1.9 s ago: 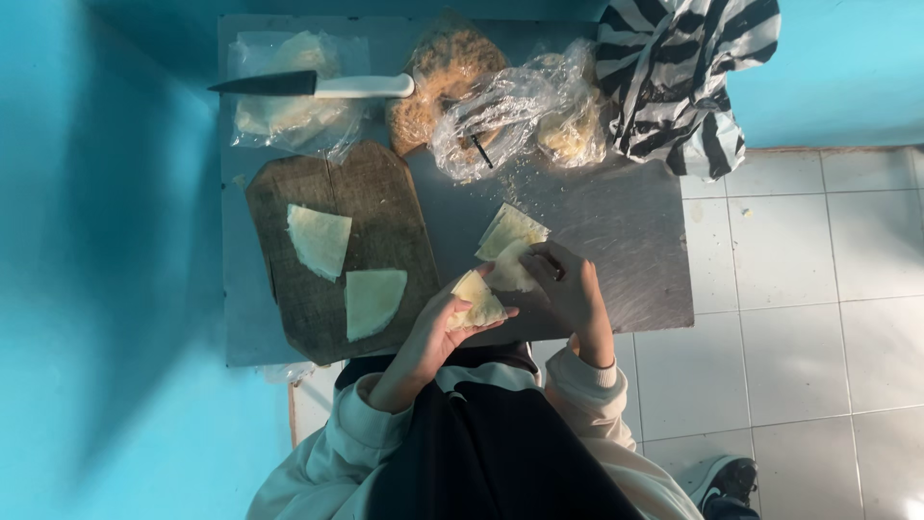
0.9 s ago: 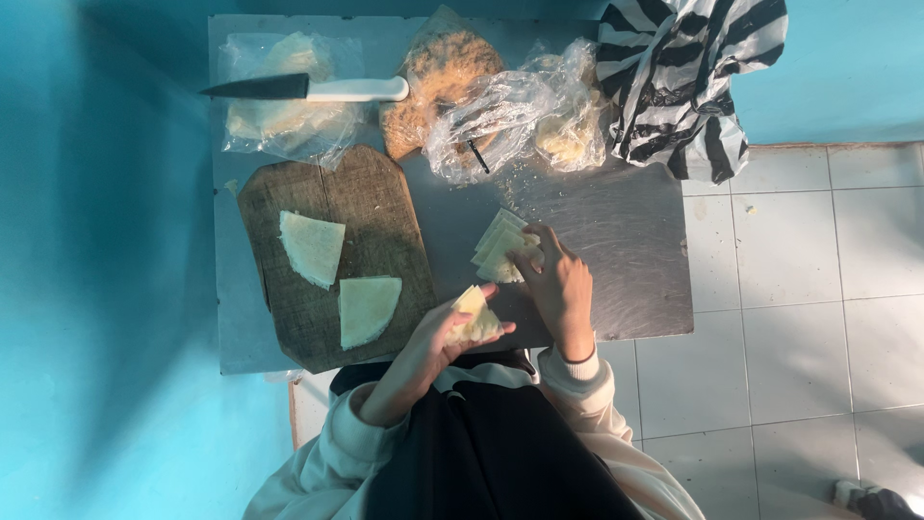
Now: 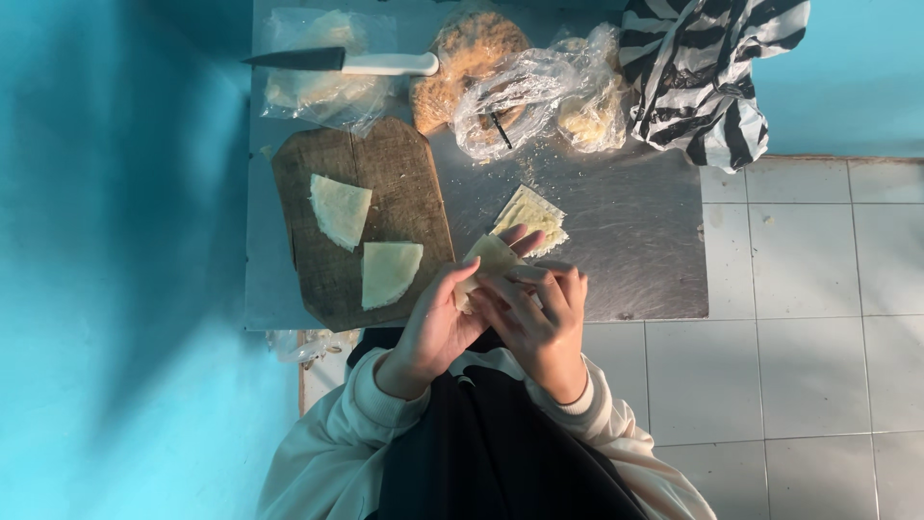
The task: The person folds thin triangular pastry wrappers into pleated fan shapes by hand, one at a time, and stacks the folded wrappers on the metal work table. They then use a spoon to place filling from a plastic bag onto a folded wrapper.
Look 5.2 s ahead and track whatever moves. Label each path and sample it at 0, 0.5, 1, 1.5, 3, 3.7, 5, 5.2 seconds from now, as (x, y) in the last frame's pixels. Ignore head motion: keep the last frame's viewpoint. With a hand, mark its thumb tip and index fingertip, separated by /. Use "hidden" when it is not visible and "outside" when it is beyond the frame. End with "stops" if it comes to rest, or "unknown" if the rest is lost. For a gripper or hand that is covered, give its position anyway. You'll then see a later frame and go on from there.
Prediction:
small stack of triangular pastry wrappers: (485, 269) (463, 275) (487, 278) (491, 289) (468, 270) (451, 262) (471, 274) (463, 272)
thin triangular pastry wrapper: hidden (570, 239) (533, 258) (527, 257) (537, 240) (537, 240) hidden hidden
thin triangular pastry wrapper: hidden hidden hidden hidden hidden hidden (525, 236) (544, 225)
left hand: (472, 258)/(522, 227) (456, 263)/(497, 242) (481, 260)/(520, 257) (488, 277)/(512, 272) (437, 244)/(502, 215) (423, 240)/(478, 209) (467, 287)/(507, 250) (459, 283)/(497, 241)
right hand: (482, 302)/(491, 277) (585, 245)/(584, 240) (578, 247)/(562, 237) (542, 257)/(547, 246) (485, 309)/(498, 292) (456, 306)/(450, 278) (558, 218)/(548, 214) (578, 210)/(570, 207)

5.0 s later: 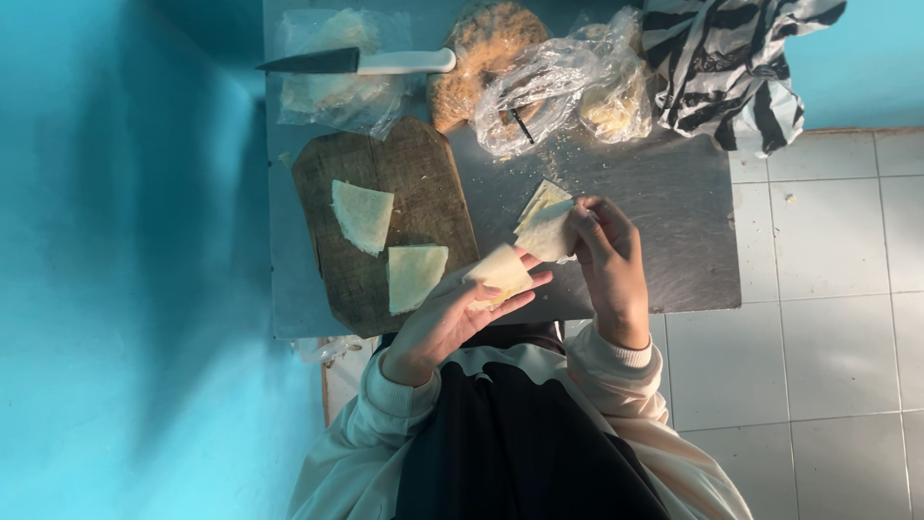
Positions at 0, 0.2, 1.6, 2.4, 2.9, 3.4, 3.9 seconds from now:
small stack of triangular pastry wrappers: (498, 276) (490, 274) (526, 258) (515, 269) (486, 258) stops
thin triangular pastry wrapper: (550, 233) (570, 221) (554, 252) stops
left hand: (495, 290)/(533, 249) (488, 286)/(523, 240) (538, 260)/(533, 227) (536, 263)/(530, 234) (496, 247)/(509, 232) (490, 246)/(508, 234) (468, 234)/(511, 210)
right hand: (583, 213)/(573, 209) (605, 204)/(596, 201) (569, 252)/(574, 243) (568, 253)/(580, 240) (558, 235)/(562, 221) (564, 233)/(565, 219) (557, 248)/(560, 234)

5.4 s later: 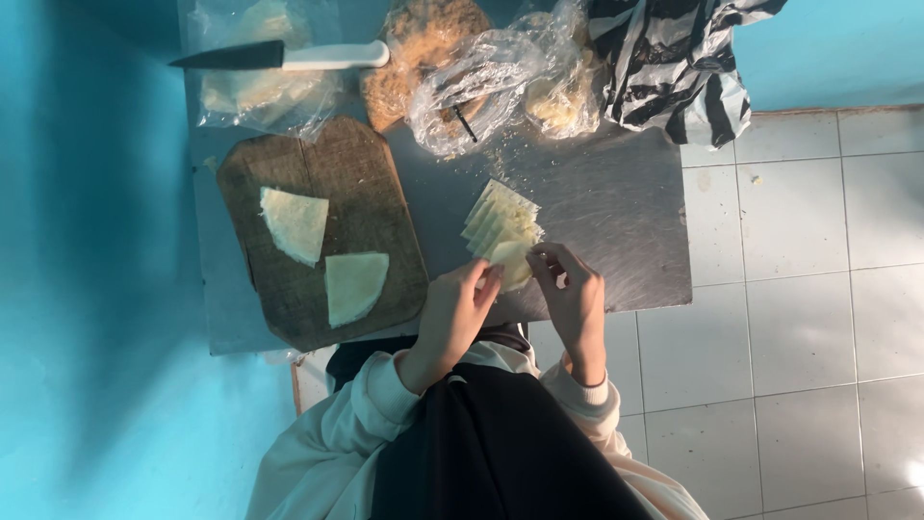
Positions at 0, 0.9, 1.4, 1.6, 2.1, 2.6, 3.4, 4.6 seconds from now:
left hand: (501, 273)/(494, 274) (499, 266)/(481, 279) (499, 266)/(480, 279) (500, 264)/(480, 278) (501, 265)/(480, 261) (493, 256)/(491, 230) (491, 258)/(490, 232) (363, 272)/(355, 256)
right hand: (532, 262)/(538, 251) (531, 266)/(537, 259) (530, 267)/(537, 260) (530, 267)/(544, 252) (531, 265)/(541, 255) (516, 237)/(521, 226) (513, 232)/(518, 224) (522, 255)/(523, 242)

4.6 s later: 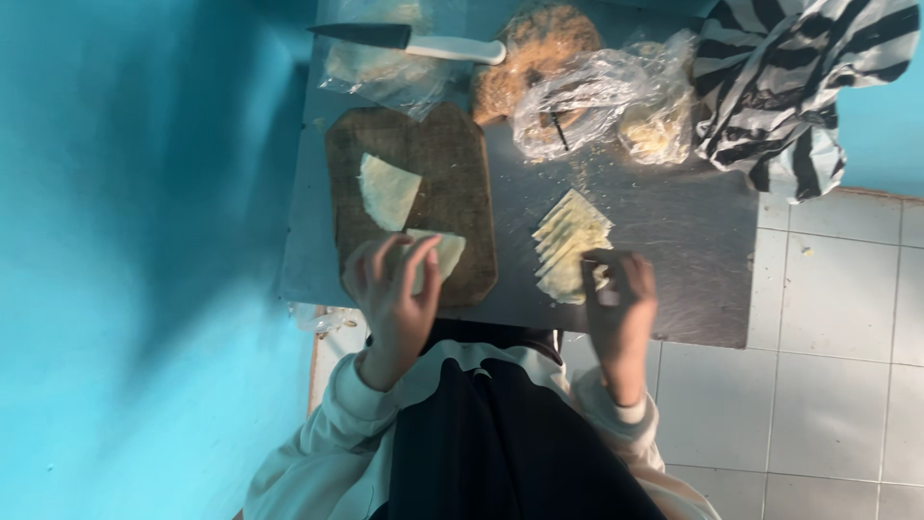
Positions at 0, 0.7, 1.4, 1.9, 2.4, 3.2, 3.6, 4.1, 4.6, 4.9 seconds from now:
clear plastic bag of yellow paste: (655, 129) (655, 129) (657, 112) (644, 118) (642, 136) (643, 132) (636, 141) stops
left hand: (435, 250)/(433, 232) (444, 286)/(437, 239) (465, 295)/(480, 265) (516, 238)/(541, 203) (547, 170)/(580, 133) (557, 168)/(589, 135) (528, 238)/(567, 198) (544, 285)/(560, 253) (531, 259)/(545, 233) (531, 257)/(543, 230)
right hand: (585, 267)/(590, 254) (547, 283)/(539, 257) (657, 146)/(673, 135) (581, 163)/(583, 154) (661, 158)/(652, 137) (633, 186)/(623, 158) (644, 170)/(645, 134) (628, 166)/(632, 145) (633, 173)/(639, 143) (658, 174)/(650, 138)

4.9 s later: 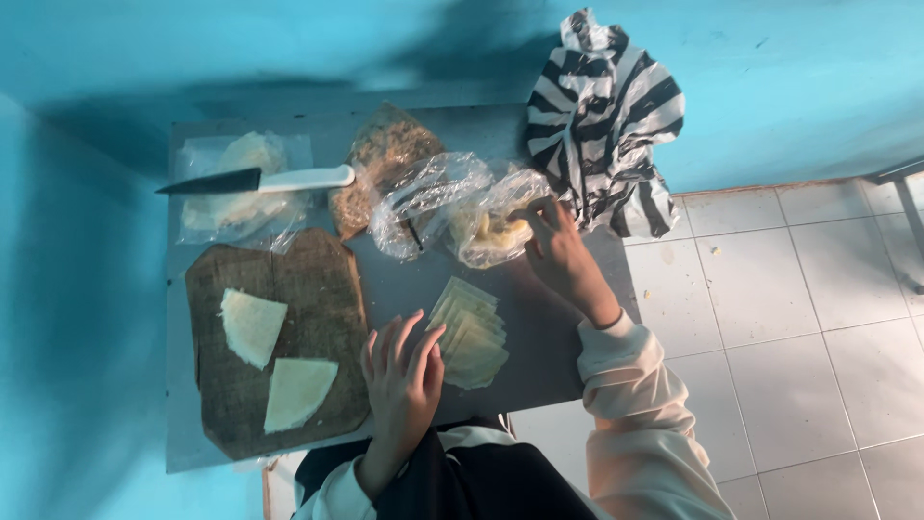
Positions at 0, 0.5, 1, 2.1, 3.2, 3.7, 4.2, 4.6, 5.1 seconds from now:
left hand: (434, 348)/(436, 323) (449, 390)/(462, 360) (463, 383)/(465, 353) (466, 385)/(469, 354) stops
right hand: (532, 241)/(513, 215) (501, 352)/(473, 322) (508, 345)/(465, 325) (508, 338)/(478, 304) (504, 327)/(492, 303) (499, 320)/(466, 301) (508, 332)/(479, 309) (505, 359)/(483, 336) (513, 352)/(490, 319)

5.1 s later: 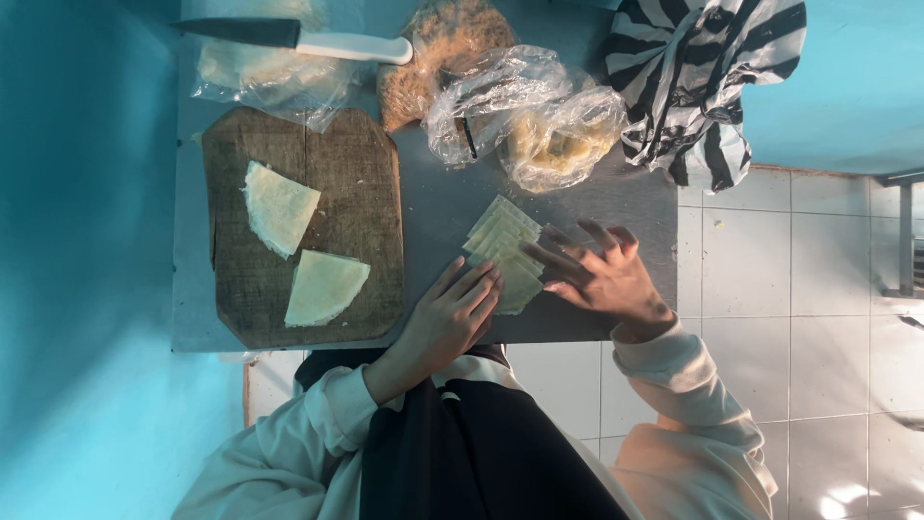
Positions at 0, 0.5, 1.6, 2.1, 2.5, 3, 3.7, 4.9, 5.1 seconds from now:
right hand: (537, 286)/(522, 248) (527, 282)/(504, 248) (533, 226)/(513, 214) (527, 224)/(511, 194) (580, 199)/(574, 167) (558, 190)/(556, 162) (556, 198)/(559, 177) (522, 243)/(509, 205) (528, 238)/(518, 199)

